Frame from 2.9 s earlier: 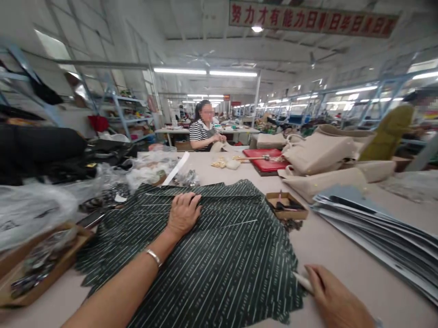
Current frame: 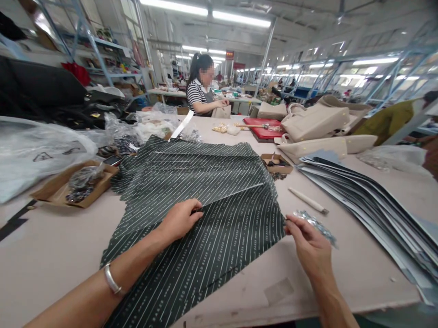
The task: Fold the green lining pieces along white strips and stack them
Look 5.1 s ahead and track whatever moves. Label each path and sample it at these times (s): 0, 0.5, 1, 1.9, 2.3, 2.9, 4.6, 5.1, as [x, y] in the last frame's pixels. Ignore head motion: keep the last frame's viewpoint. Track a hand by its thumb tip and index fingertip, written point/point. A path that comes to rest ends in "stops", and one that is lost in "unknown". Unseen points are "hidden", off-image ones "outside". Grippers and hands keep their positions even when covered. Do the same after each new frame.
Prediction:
green striped lining piece with white strip: [202, 246] [206, 306] [202, 308] [205, 309] [205, 303] [211, 299] hidden hidden
small dark metal snap: [285, 219] [234, 245] [219, 254] [218, 251] [221, 258] hidden hidden hidden
left hand: [201, 212]/[201, 211] [215, 254]/[213, 254] [212, 256]/[208, 255] [213, 257]/[215, 258] [214, 256]/[210, 265] [208, 276]/[211, 287] unknown
right hand: [288, 221]/[287, 216] [235, 246]/[233, 247] [222, 255]/[219, 256] [222, 256]/[218, 257] [222, 260]/[218, 261] [228, 282]/[221, 284] [317, 241]/[315, 241] [316, 239]/[315, 243]

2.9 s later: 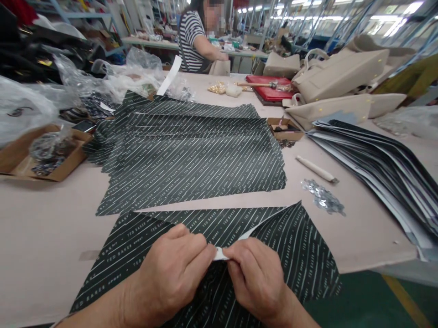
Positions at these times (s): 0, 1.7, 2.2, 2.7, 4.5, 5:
white-handled metal-tipped tool: [317, 169] [317, 169] [317, 169] [317, 169] [317, 169] [308, 162]
green striped lining piece with white strip: [212, 269] hidden hidden [214, 249] [202, 269] [210, 240]
small silver washer: hidden hidden [318, 202] [312, 202] [217, 220] [217, 216]
right hand: [231, 256]/[222, 259] [324, 209]/[321, 209] [323, 207]/[321, 211] [315, 198]/[315, 212] [228, 213]/[229, 221] [307, 168]/[305, 162]

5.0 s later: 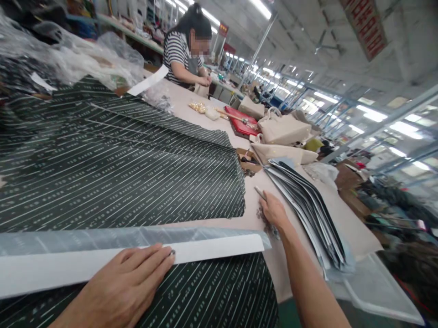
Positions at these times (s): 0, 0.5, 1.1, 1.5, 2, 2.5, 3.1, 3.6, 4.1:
white-handled metal-tipped tool: [264, 196] [290, 197] [212, 245] [211, 245] [199, 256] [199, 248] [190, 251] [147, 238] [174, 249]
green striped lining piece with white strip: [157, 287] [144, 286] outside outside [124, 327] outside [118, 319] [125, 320] [124, 327]
small silver washer: [172, 252] [171, 262] [173, 256] [171, 258] [168, 259] [168, 258] [170, 255] hidden hidden
left hand: [152, 279]/[177, 266] [161, 275]/[175, 263] [162, 279]/[176, 265] [159, 286]/[174, 265] [159, 286]/[171, 269] [159, 283]/[173, 264] [160, 282]/[174, 262] [153, 285]/[174, 270] [157, 287]/[169, 274]
right hand: [263, 202]/[261, 195] [294, 192]/[296, 190] [234, 213]/[225, 224] [229, 213]/[223, 223] [207, 234]/[190, 256] [203, 223]/[188, 244] [164, 236]/[153, 263] [101, 237]/[111, 266] [140, 242]/[151, 263]

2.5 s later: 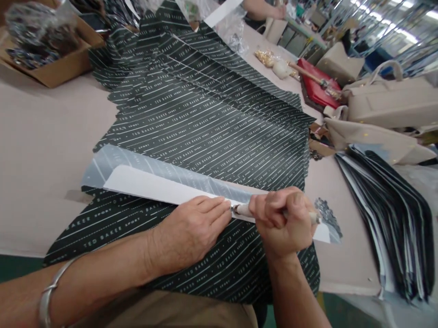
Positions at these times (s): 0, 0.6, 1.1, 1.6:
white-handled metal-tipped tool: [270, 213] [260, 198] [212, 212] [234, 217]
left hand: [225, 226]/[234, 216] [225, 225]/[235, 214] [216, 224]/[232, 220] [220, 227]/[228, 221]
right hand: [294, 191]/[276, 207] [252, 190]/[240, 211] [199, 171]/[202, 199] [220, 187]/[227, 209]

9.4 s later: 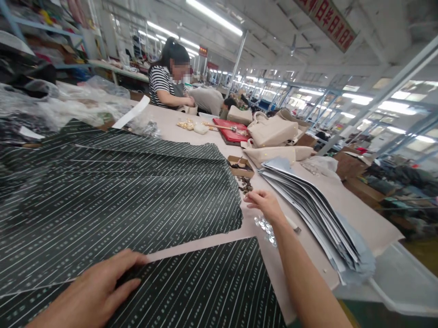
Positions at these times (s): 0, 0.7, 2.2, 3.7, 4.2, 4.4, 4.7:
green striped lining piece with white strip: [147, 296] outside outside hidden hidden hidden [151, 324]
small dark metal snap: [246, 198] [166, 275] [165, 282] hidden hidden hidden hidden
small silver washer: hidden hidden hidden hidden hidden [267, 239] [255, 236]
left hand: [137, 273]/[149, 265] [149, 295]/[148, 294] [158, 290]/[158, 295] unknown
right hand: [245, 189]/[247, 198] [164, 273]/[164, 283] [168, 287]/[166, 277] [261, 251]/[256, 247] [269, 243]/[266, 245] [272, 240]/[269, 245] [256, 235]/[253, 246]

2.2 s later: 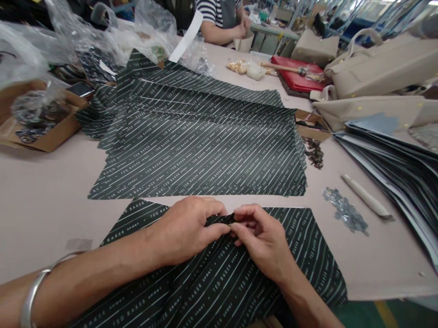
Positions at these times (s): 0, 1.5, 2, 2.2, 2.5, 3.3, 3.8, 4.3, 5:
white-handled metal-tipped tool: [366, 197] [366, 197] [366, 197] [366, 197] [366, 197] [366, 197] [367, 192] [368, 187] [267, 219]
green striped lining piece with white strip: [212, 269] hidden hidden hidden [219, 245] [187, 258] [199, 259] [217, 242] [192, 258]
small silver washer: hidden hidden hidden [339, 214] [339, 208] [224, 223] [232, 219] [228, 219] [228, 221]
right hand: [234, 224]/[232, 216] [342, 226]/[331, 219] [344, 219]/[334, 219] [349, 217]/[339, 220] [344, 207]/[332, 217] [234, 228]/[229, 223] [319, 188]/[316, 176] [363, 179]/[360, 178] [304, 188]/[292, 192]

